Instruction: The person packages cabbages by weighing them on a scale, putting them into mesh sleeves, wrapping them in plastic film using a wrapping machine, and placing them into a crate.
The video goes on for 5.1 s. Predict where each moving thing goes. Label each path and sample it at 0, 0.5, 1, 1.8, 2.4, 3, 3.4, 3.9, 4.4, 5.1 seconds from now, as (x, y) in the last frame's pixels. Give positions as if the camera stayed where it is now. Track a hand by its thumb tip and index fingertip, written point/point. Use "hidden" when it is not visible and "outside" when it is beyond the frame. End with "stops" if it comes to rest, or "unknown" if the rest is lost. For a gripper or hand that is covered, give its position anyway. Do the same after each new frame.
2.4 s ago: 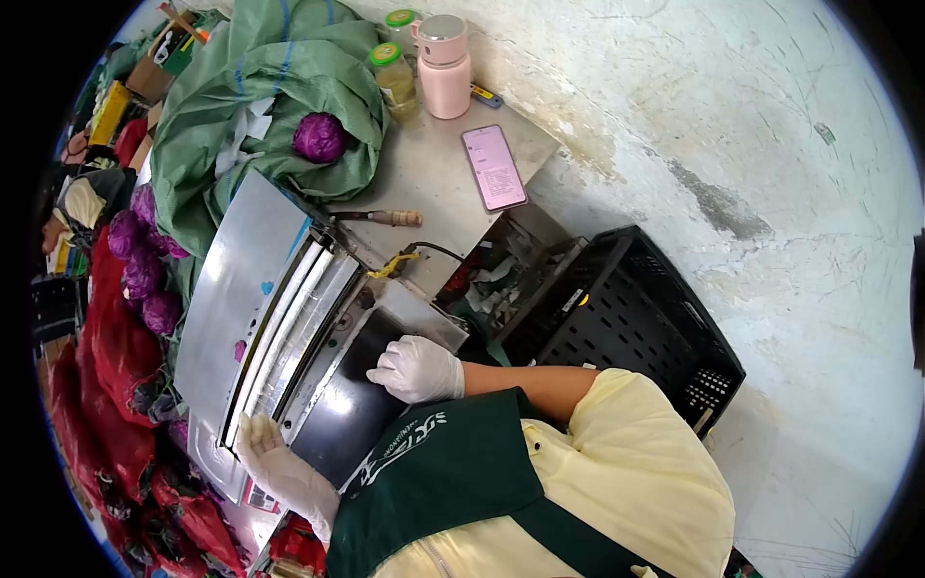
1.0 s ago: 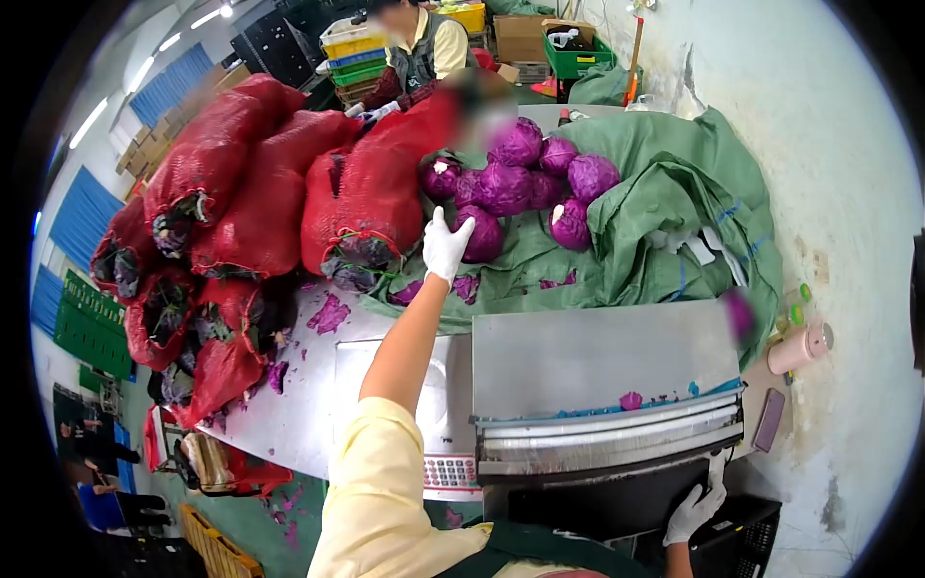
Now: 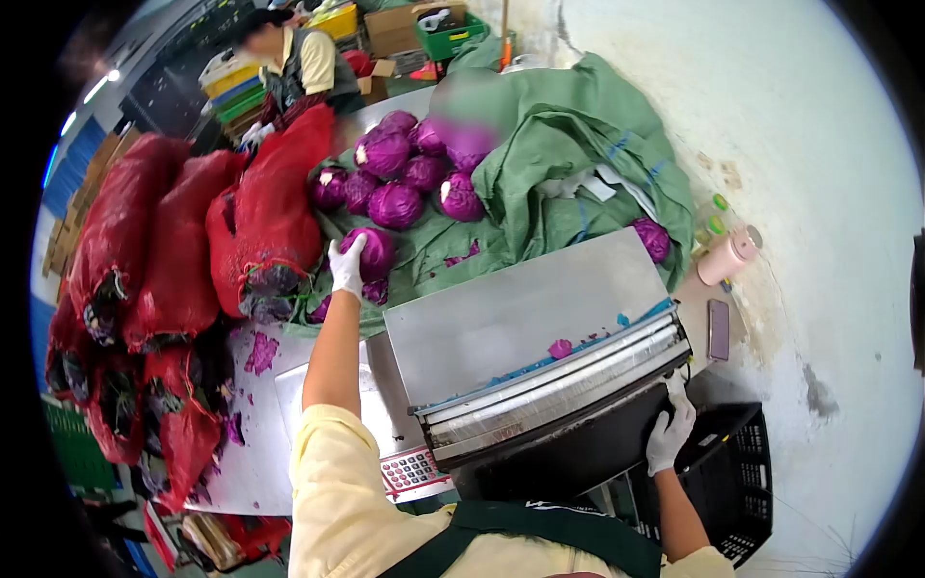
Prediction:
purple cabbage: (367, 253) (300, 368) (324, 422) (332, 398) (338, 395) (330, 423) (339, 432) (522, 394) stops
white foam mesh sleeve: hidden hidden hidden hidden hidden (636, 214) (711, 155) (680, 398) (644, 497) (707, 489)
bundle of white foam sleeves: (600, 185) (600, 185) (600, 185) (600, 185) (572, 212) (594, 201) (612, 195) stops
left hand: (363, 232)/(337, 235) (307, 374)/(250, 345) (342, 433)/(274, 406) (336, 400)/(292, 370) (348, 407)/(299, 380) (345, 424)/(290, 405) (310, 424)/(270, 418) (632, 395)/(610, 370) (633, 384)/(640, 381) (658, 489)/(642, 465)
right hand: (666, 413)/(674, 397) (665, 424)/(674, 408) (680, 430)/(690, 412) (617, 186)/(608, 181) (577, 171)/(580, 165) (643, 237)/(626, 194) (717, 158)/(713, 154) (724, 394)/(719, 378) (741, 382)/(717, 368) (691, 395)/(685, 415)

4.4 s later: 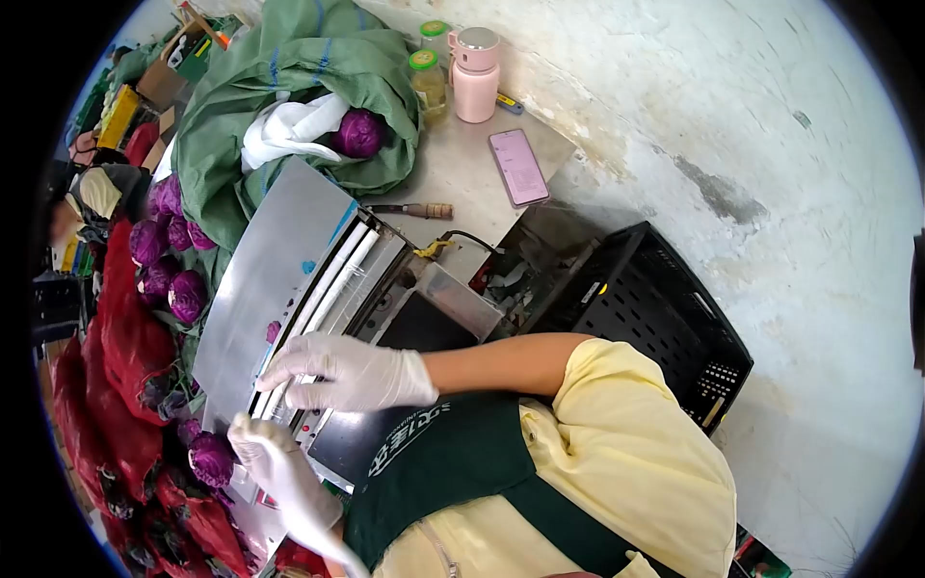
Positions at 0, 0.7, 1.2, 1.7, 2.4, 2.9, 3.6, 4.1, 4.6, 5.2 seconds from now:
purple cabbage: (211, 458) (211, 458) (211, 458) (211, 458) (302, 577) (287, 571) (268, 357) (238, 349) (242, 317) (226, 325)
white foam mesh sleeve: (306, 517) (399, 489) (240, 518) (240, 481) outside (282, 571) (256, 385) (244, 353) (248, 323) (233, 334)
left hand: (232, 433)/(240, 424) (330, 505)/(322, 477) (242, 557)/(244, 554) (249, 512)/(249, 509) (262, 567)/(276, 553) (267, 572)/(257, 547) (173, 485)/(165, 443) (180, 346)/(181, 323) (193, 284)/(204, 268) (192, 301)/(204, 285)
right hand: (290, 404)/(270, 391) (271, 426)/(280, 446) (224, 518)/(224, 512) (221, 475)/(223, 475) outside outside/(260, 574) (219, 368)/(205, 353) (182, 336)/(193, 323) (155, 260)/(163, 251) (202, 290)/(206, 278)

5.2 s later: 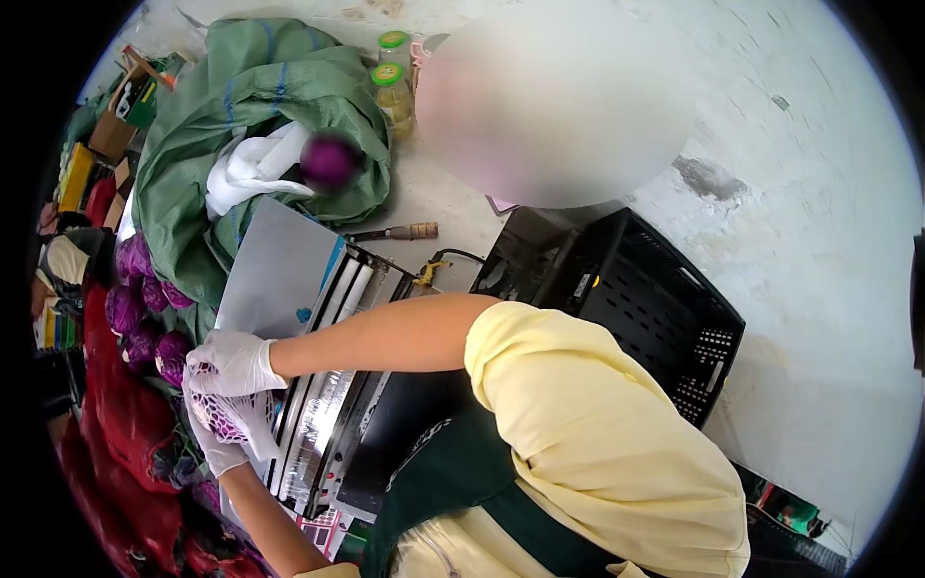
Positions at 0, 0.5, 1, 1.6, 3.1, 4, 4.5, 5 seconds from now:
purple cabbage: (228, 406) (233, 412) (242, 431) (263, 464) (350, 497) (437, 477) (464, 469) (468, 577)
white foam mesh sleeve: (236, 410) (237, 414) (249, 429) (268, 463) (351, 498) (438, 477) (466, 469) (465, 574)
piece of clear plastic film: hidden hidden hidden (327, 492) (351, 444) (436, 467) (464, 468) (450, 567)
left hand: (186, 383)/(193, 363) (189, 404)/(200, 376) (200, 448)/(207, 421) (310, 553)/(281, 539) (400, 496)/(370, 460) (354, 540)/(375, 530) (474, 499)/(475, 497) (436, 573)/(431, 565)
right hand: (197, 383)/(197, 364) (196, 380)/(204, 377) (213, 397)/(219, 398) (348, 391)/(304, 410) (350, 491)/(376, 477) (484, 392)/(495, 422) (494, 459)/(480, 446) (429, 561)/(417, 566)

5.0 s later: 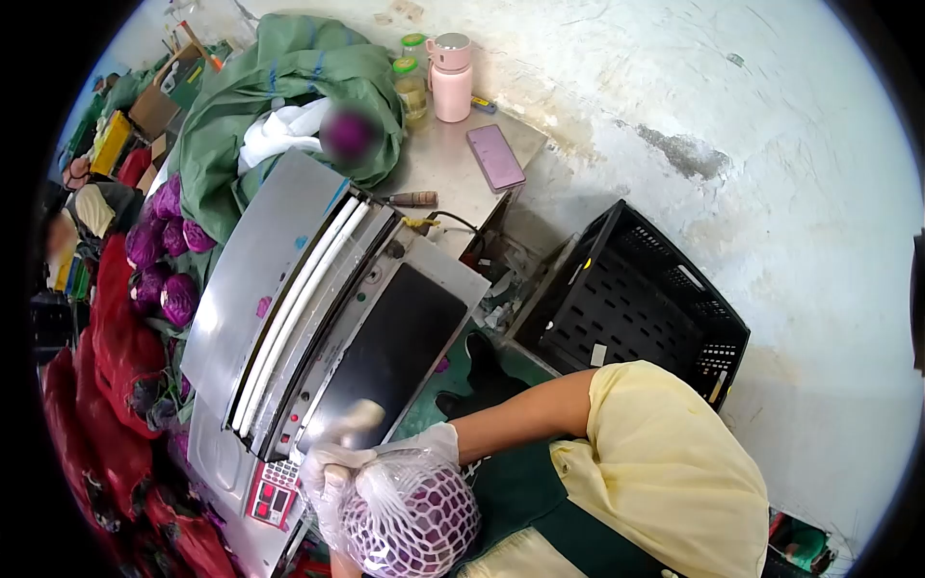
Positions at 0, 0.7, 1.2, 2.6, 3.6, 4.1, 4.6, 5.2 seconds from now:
purple cabbage: (410, 517) (477, 446) (633, 278) (616, 274) (611, 286) stops
purple cabbage: (179, 298) (179, 298) (179, 298) (179, 298) (179, 298) (179, 298) (187, 329) (149, 377)
white foam mesh sleeve: (408, 513) (477, 446) (633, 278) (616, 274) (611, 286) stops
piece of clear plastic film: (393, 503) (477, 446) (632, 278) (616, 274) (611, 286) stops
left hand: (364, 476)/(362, 469) (418, 380)/(405, 341) (446, 333)/(449, 321) (432, 363)/(437, 349) (411, 442)/(419, 416) (214, 516)/(204, 500) (179, 323)/(164, 345) (133, 393)/(135, 388)
right hand: (368, 484)/(356, 494) (510, 383)/(448, 376) (657, 266)/(635, 254) (629, 270)/(637, 257) (624, 257)/(631, 239) (469, 300)/(464, 297) (449, 284)/(446, 295) (440, 286)/(438, 302)

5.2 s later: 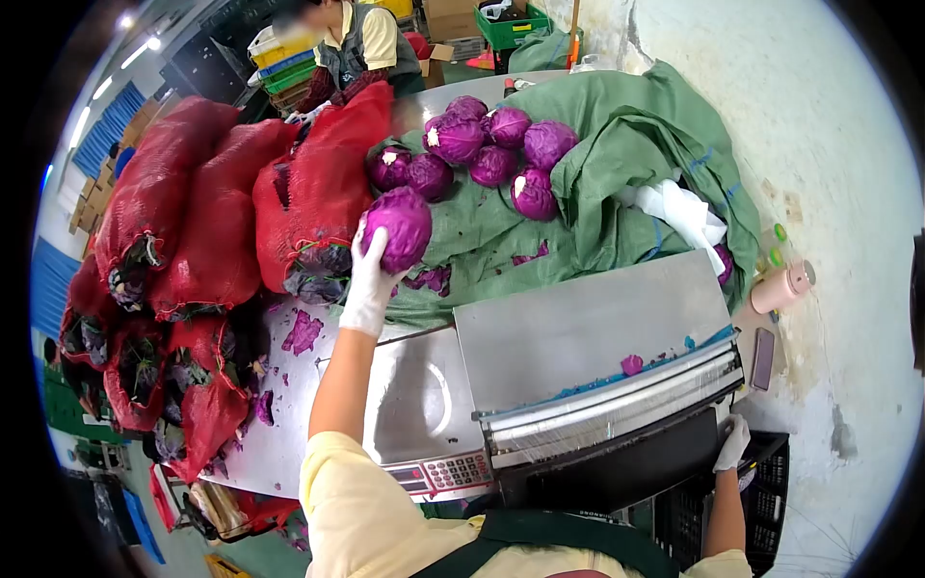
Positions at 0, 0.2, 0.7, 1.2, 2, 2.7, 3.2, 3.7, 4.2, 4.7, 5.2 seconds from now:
purple cabbage: (397, 228) (370, 310) (432, 386) (534, 384) (535, 403) (535, 423) (535, 423) (535, 423) (535, 423) (435, 559) outside
white foam mesh sleeve: hidden hidden hidden (702, 184) (790, 452) (747, 540) (679, 516) (418, 502) (399, 413) (451, 549) (544, 573)
left hand: (384, 228)/(369, 218) (365, 325)/(322, 293) (444, 396)/(391, 371) (529, 372)/(460, 359) (826, 440)/(816, 420) (804, 479)/(804, 465) (684, 540)/(691, 510) (374, 560)/(378, 548) (363, 460)/(361, 456) (374, 519)/(423, 519) outside/(477, 576)
right hand: (738, 414)/(726, 421) (741, 415)/(730, 421) (789, 305)/(783, 298) (739, 198)/(731, 190) (805, 453)/(798, 424) (801, 489)/(808, 459) (765, 462)/(760, 461) (463, 510)/(464, 495) (392, 404)/(383, 412) outside (548, 561)/(529, 560)

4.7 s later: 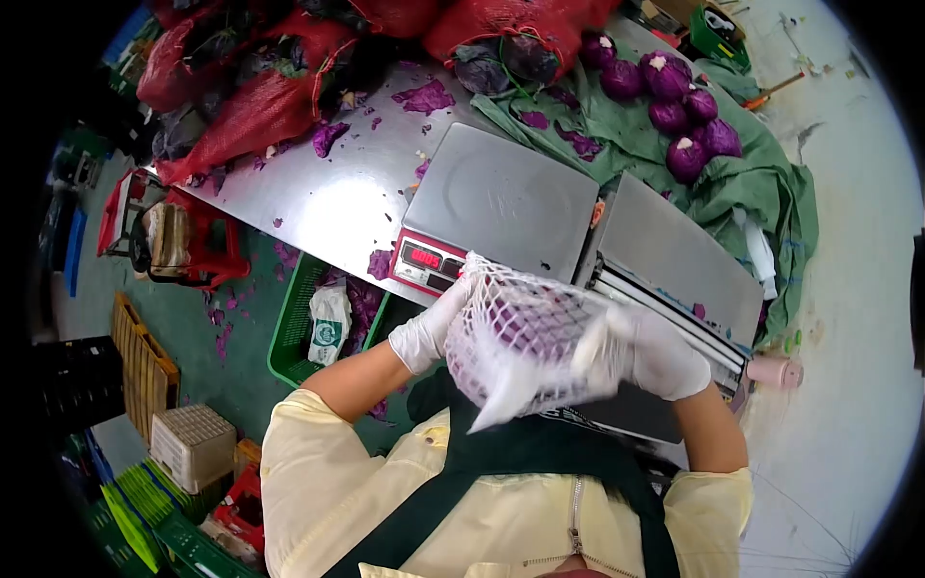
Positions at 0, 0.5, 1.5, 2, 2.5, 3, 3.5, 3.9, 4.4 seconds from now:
purple cabbage: (509, 344) (597, 437) (744, 290) (743, 284) (743, 284) (743, 284) (699, 399) (682, 408) (650, 427)
white foam mesh sleeve: (520, 344) (589, 422) (735, 289) (739, 282) (739, 282) (739, 282) (695, 398) (679, 407) (647, 426)
piece of clear plastic film: hidden hidden hidden (788, 363) (739, 351) (785, 302) (726, 387) (701, 416) (670, 434)
left hand: (476, 255)/(528, 287) (592, 366)/(619, 363) (777, 274)/(769, 240) (786, 334)/(801, 327) (690, 314)/(706, 317) (746, 313)/(791, 258) (735, 362)/(719, 390) (672, 421)/(661, 418) (673, 430)/(667, 442)
right hand: (615, 330)/(592, 359) (652, 389)/(628, 384) (781, 286)/(780, 271) (797, 331)/(803, 321) (759, 368)/(761, 363) (792, 296)/(798, 271) (742, 423)/(715, 414) (730, 444)/(713, 432) (681, 438)/(670, 439)

